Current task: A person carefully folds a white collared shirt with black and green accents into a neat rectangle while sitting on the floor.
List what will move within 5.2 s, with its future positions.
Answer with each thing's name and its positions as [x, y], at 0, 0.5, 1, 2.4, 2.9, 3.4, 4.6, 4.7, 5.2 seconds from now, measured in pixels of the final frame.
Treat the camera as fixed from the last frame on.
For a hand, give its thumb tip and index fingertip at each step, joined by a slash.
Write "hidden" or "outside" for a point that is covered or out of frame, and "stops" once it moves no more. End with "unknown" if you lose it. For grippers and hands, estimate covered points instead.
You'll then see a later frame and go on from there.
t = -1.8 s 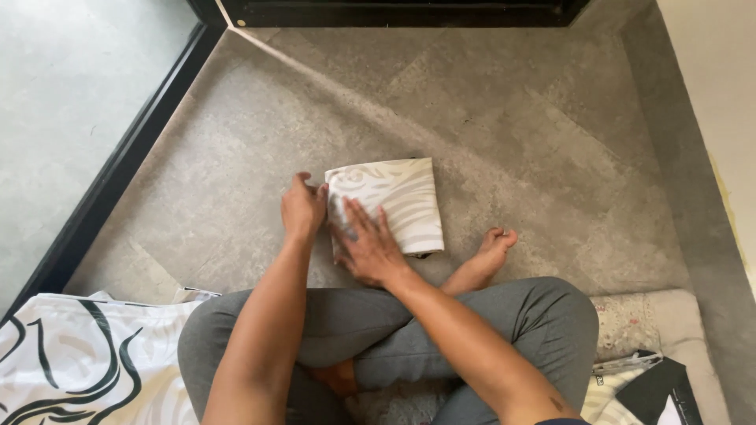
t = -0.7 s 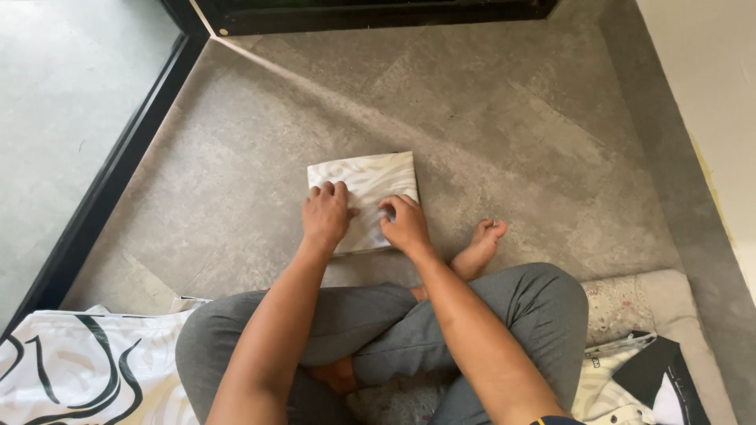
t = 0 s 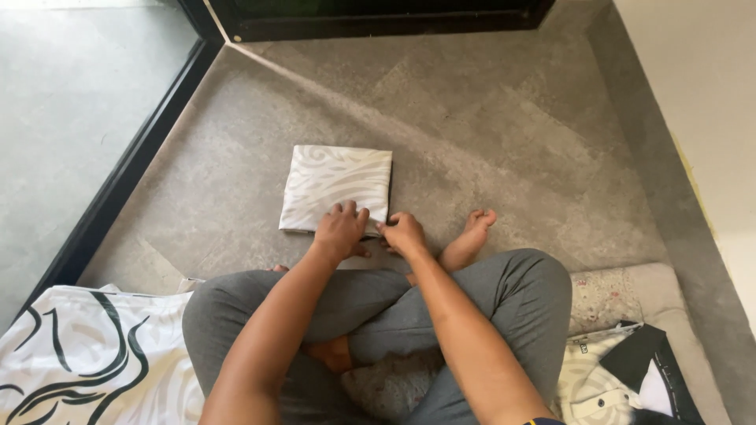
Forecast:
white polo shirt with black collar: [337, 190] [343, 194] [343, 196] [329, 187] [354, 188] [376, 212] [372, 200] stops
left hand: [365, 253]/[359, 217] [373, 245]/[364, 219] [361, 220]/[363, 219] [314, 195]/[308, 186] [317, 186]/[306, 182] [331, 181]/[319, 186] [333, 188]/[329, 189] [331, 188]/[328, 186] [327, 187]/[322, 184]
right hand: [380, 226]/[394, 222] [379, 227]/[385, 222] [390, 206]/[399, 195] [388, 213]/[384, 198] [398, 182]/[399, 173] [432, 165]/[430, 164] [410, 184]/[418, 183] [407, 188]/[417, 183] [409, 191]/[417, 185]

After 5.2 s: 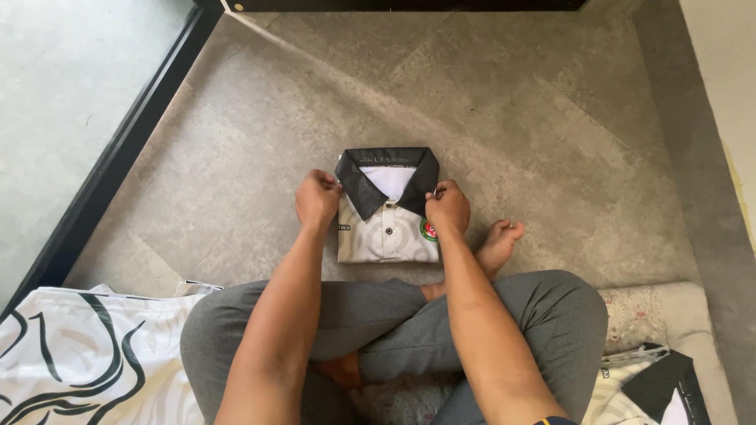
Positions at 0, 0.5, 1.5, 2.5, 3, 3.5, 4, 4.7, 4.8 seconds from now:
white polo shirt with black collar: [387, 208] [388, 209] [391, 220] [421, 221] [586, 246] [728, 378] [700, 404] [699, 417] [697, 418]
left hand: [338, 189]/[332, 186] [345, 208]/[336, 208] [361, 207]/[346, 221] [369, 194]/[372, 190] [549, 199]/[512, 198] [740, 342]/[713, 314] [694, 365]/[670, 344] [657, 375]/[637, 358] [653, 373]/[633, 356]
right hand: [429, 197]/[438, 191] [430, 196]/[442, 189] [428, 200]/[439, 208] [470, 198]/[478, 189] [668, 236]/[654, 222] outside outside [634, 415]/[695, 411] [634, 417]/[696, 410]

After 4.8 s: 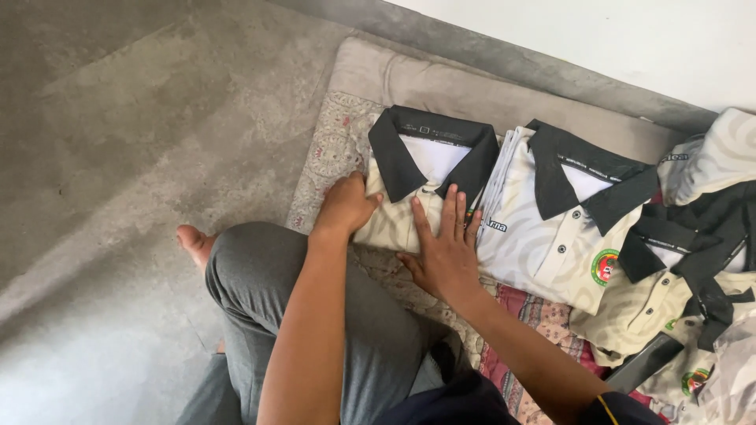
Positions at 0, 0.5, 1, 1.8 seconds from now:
left hand: [377, 197]/[361, 188] [394, 198]/[369, 191] [394, 206]/[375, 187] [389, 210]/[382, 204]
right hand: [401, 254]/[416, 197] [397, 266]/[416, 203] stops

